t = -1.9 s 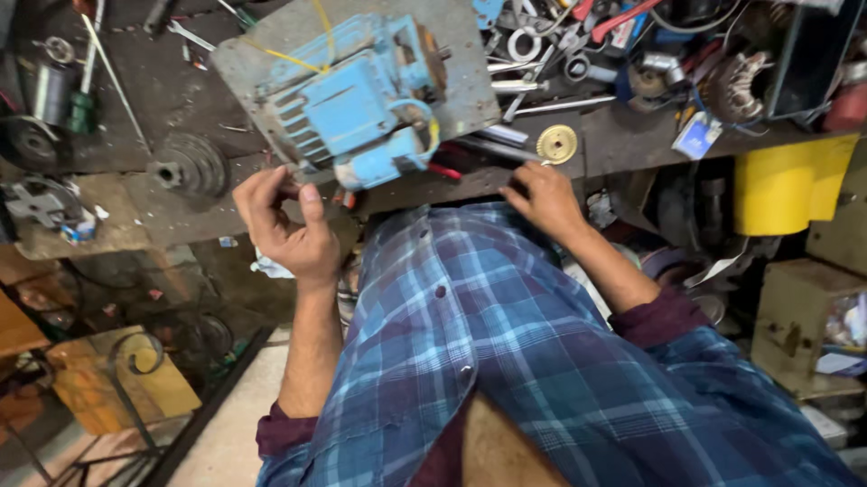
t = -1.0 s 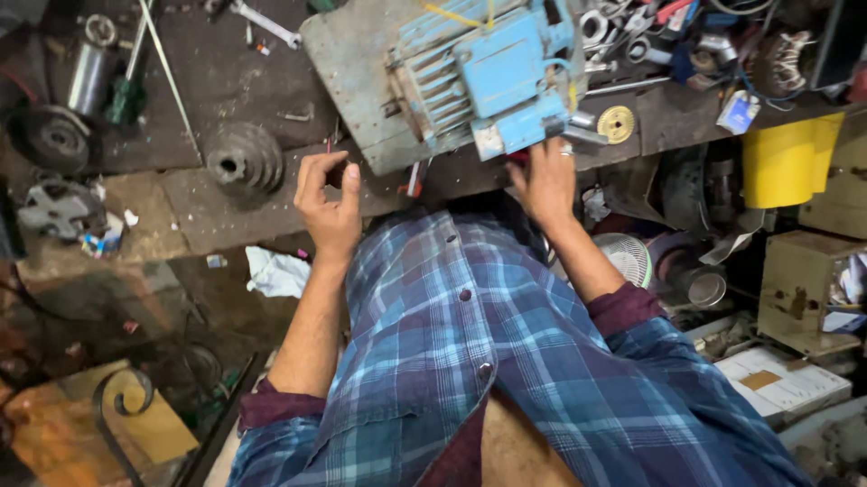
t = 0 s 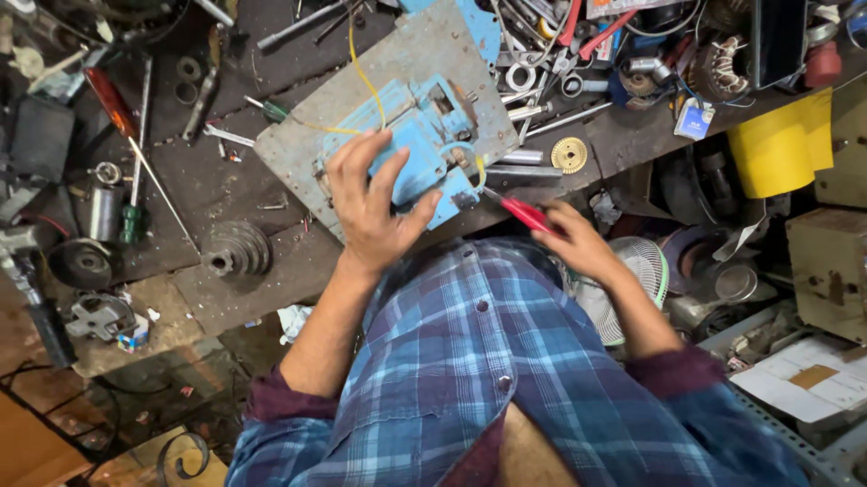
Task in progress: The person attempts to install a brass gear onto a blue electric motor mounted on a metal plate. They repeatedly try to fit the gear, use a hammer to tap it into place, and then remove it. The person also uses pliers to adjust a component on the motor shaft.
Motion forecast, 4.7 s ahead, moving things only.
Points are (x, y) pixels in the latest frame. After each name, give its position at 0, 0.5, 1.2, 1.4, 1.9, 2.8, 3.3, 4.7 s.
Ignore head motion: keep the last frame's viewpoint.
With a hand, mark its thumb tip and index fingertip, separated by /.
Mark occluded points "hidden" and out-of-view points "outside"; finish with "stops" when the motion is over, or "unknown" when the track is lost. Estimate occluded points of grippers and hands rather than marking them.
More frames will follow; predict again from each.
red-handled pliers: (518, 210) (550, 163) (456, 135) (456, 133) (466, 127) (371, 191) (321, 235) (335, 222)
left hand: (438, 191)/(404, 150) (529, 199)/(517, 148) (415, 160)/(398, 136) (417, 157)/(398, 136) (414, 159)/(395, 138) (467, 209)/(470, 181) (414, 153)/(421, 129) (421, 154)/(426, 124)
right hand: (536, 238)/(548, 230) (556, 245)/(569, 225) (509, 207)/(514, 146) (508, 207)/(514, 146) (524, 201)/(523, 138) (502, 202)/(474, 145) (477, 212)/(442, 160) (480, 207)/(447, 154)

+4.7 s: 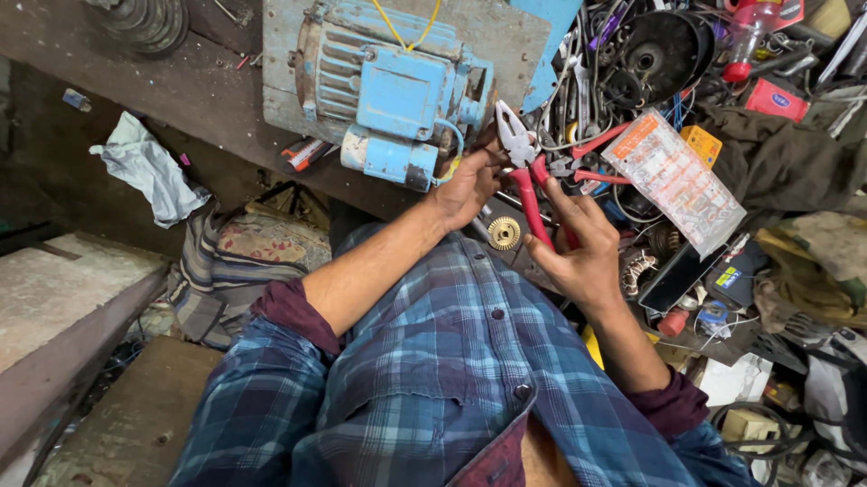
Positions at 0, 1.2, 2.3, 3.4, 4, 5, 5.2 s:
red-handled pliers: (524, 165) (565, 179) (557, 179) (553, 183) (555, 182) (600, 217) (599, 218)
left hand: (501, 151)/(521, 132) (576, 161)/(568, 125) (571, 80)/(563, 66) (571, 80)/(562, 66) (567, 81)/(561, 67) (564, 117)/(557, 111) (563, 120)/(560, 116)
right hand: (530, 238)/(552, 178) (542, 251)/(587, 207) (542, 247)/(578, 205) (541, 249)/(578, 209) (538, 249)/(575, 208) (559, 263)/(598, 244) (559, 262)/(601, 244)

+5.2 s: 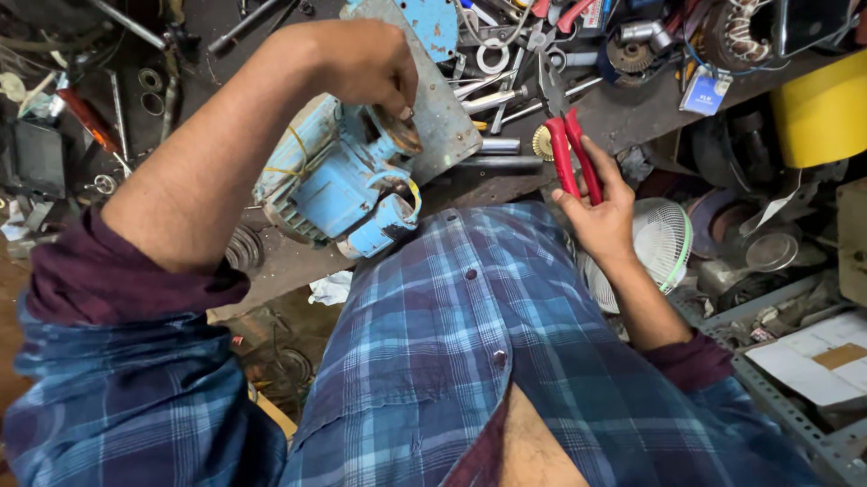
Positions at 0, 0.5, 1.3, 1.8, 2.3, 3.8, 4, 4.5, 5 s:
red-handled pliers: (559, 119) (538, 86) (533, 79) (531, 80) (526, 89) (288, 197) (287, 198) (290, 197) (294, 203)
left hand: (399, 117)/(404, 108) (415, 87)/(413, 72) (390, 104)/(383, 94) (382, 90)/(378, 89) (316, 104)/(292, 84) (277, 189)/(321, 183) (275, 189)/(319, 182) (279, 189)/(318, 183) (283, 191)/(325, 184)
right hand: (557, 194)/(586, 140) (551, 150)/(570, 93) (556, 135)/(564, 77) (555, 136)/(565, 78) (555, 147)/(569, 91) (402, 81)/(394, 72) (402, 83)/(391, 73) (409, 83)/(401, 76) (433, 72)/(426, 42)

